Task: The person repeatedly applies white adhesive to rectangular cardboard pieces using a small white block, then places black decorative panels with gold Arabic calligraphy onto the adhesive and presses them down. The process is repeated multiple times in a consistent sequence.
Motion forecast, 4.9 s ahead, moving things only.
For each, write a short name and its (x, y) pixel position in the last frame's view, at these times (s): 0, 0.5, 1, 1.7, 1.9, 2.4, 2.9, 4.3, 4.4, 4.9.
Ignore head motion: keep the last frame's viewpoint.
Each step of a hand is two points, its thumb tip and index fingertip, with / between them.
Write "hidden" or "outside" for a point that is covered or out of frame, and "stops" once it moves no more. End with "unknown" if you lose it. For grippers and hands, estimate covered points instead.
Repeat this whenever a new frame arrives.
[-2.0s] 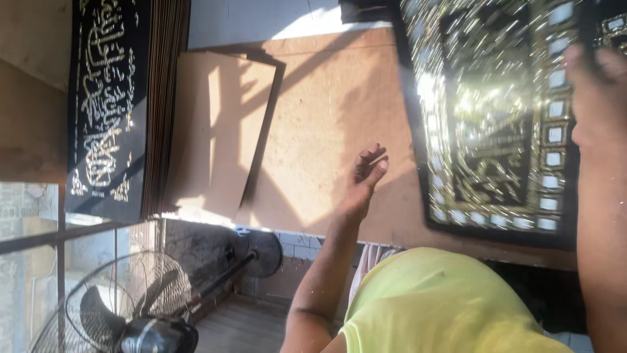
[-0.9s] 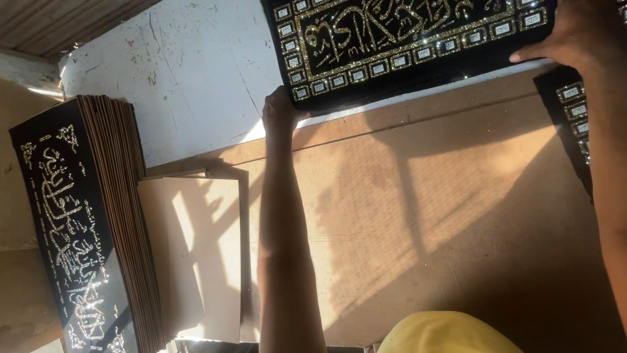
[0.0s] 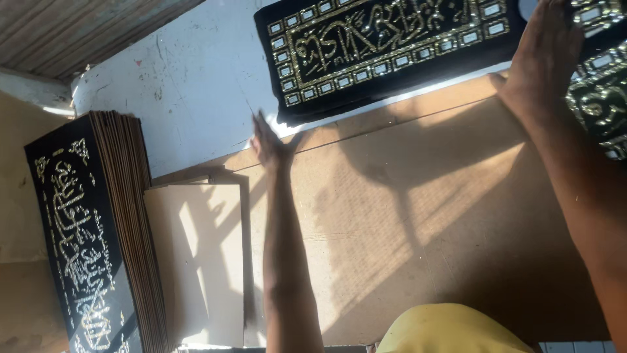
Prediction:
rectangular brown cardboard piece: (198, 263) (198, 263) (377, 205) (533, 247) (532, 249) (546, 262) (580, 289) (584, 328) (582, 332) (518, 292)
left hand: (305, 135)/(257, 114) (299, 177)/(271, 174) (369, 228)/(362, 219) (550, 305)/(529, 274) (545, 306)/(527, 274) (545, 305)/(525, 276) (483, 288)/(483, 271) (456, 285)/(456, 252) (456, 285)/(456, 252) (463, 327)/(444, 319)
right hand: (490, 76)/(543, 9) outside outside outside outside outside outside outside outside outside

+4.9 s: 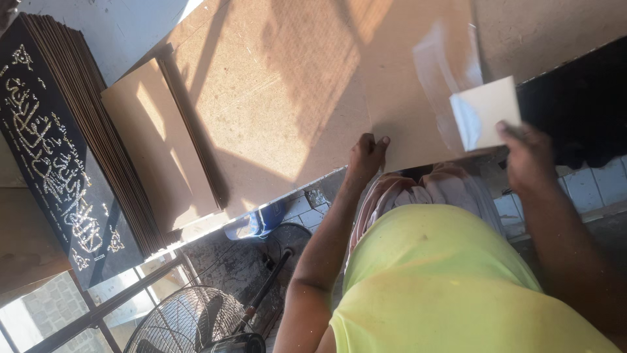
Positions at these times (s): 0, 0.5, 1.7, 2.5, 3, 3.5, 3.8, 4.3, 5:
rectangular brown cardboard piece: (416, 74) (402, 61) (406, 57) (440, 66) (449, 68) (461, 74) (462, 69) (465, 66) (465, 72)
small glue spreader card: (486, 115) (453, 94) (397, 149) (484, 84) (562, 29) (430, 104) (432, 100) (383, 137) (417, 151)
left hand: (389, 139)/(376, 143) (371, 119)/(351, 89) (370, 115)/(354, 87) (340, 114)/(329, 87) (363, 116)/(353, 96) (360, 106)/(362, 93) (359, 110)/(351, 79) stops
right hand: (500, 125)/(496, 121) (469, 113)/(462, 101) (421, 161)/(414, 151) (484, 111)/(479, 94) (545, 72)/(544, 67) (426, 135)/(427, 131) (440, 126)/(440, 120) (399, 157)/(394, 151) (430, 162)/(426, 156)

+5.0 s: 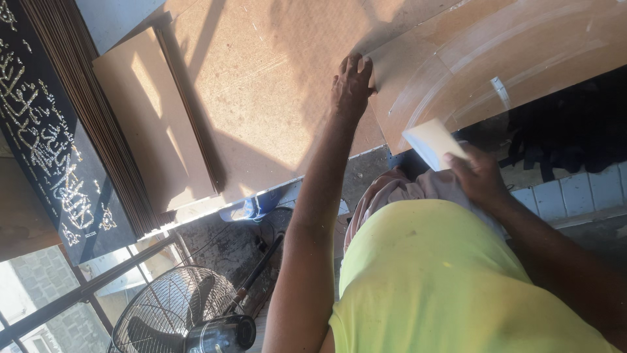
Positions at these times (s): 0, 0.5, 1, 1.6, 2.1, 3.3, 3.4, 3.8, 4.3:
rectangular brown cardboard piece: (490, 59) (388, 55) (405, 42) (410, 45) (415, 43) (433, 45) (429, 45) (409, 58) (409, 58)
small glue spreader card: (434, 143) (496, 100) (444, 118) (406, 152) (422, 139) (549, 40) (533, 48) outside outside
left hand: (375, 93)/(370, 59) (382, 141)/(371, 153) (388, 127)/(371, 96) (376, 121)/(372, 99) (371, 121)/(378, 100) (372, 137)/(329, 107) (372, 134)/(330, 105) (365, 112)/(328, 101) (418, 104)/(410, 120)
right hand: (448, 156)/(444, 149) (515, 116)/(508, 110) (453, 139)/(445, 124) (427, 166)/(419, 155) (450, 157)/(450, 151) (571, 43)/(566, 48) (556, 50)/(566, 46) outside outside

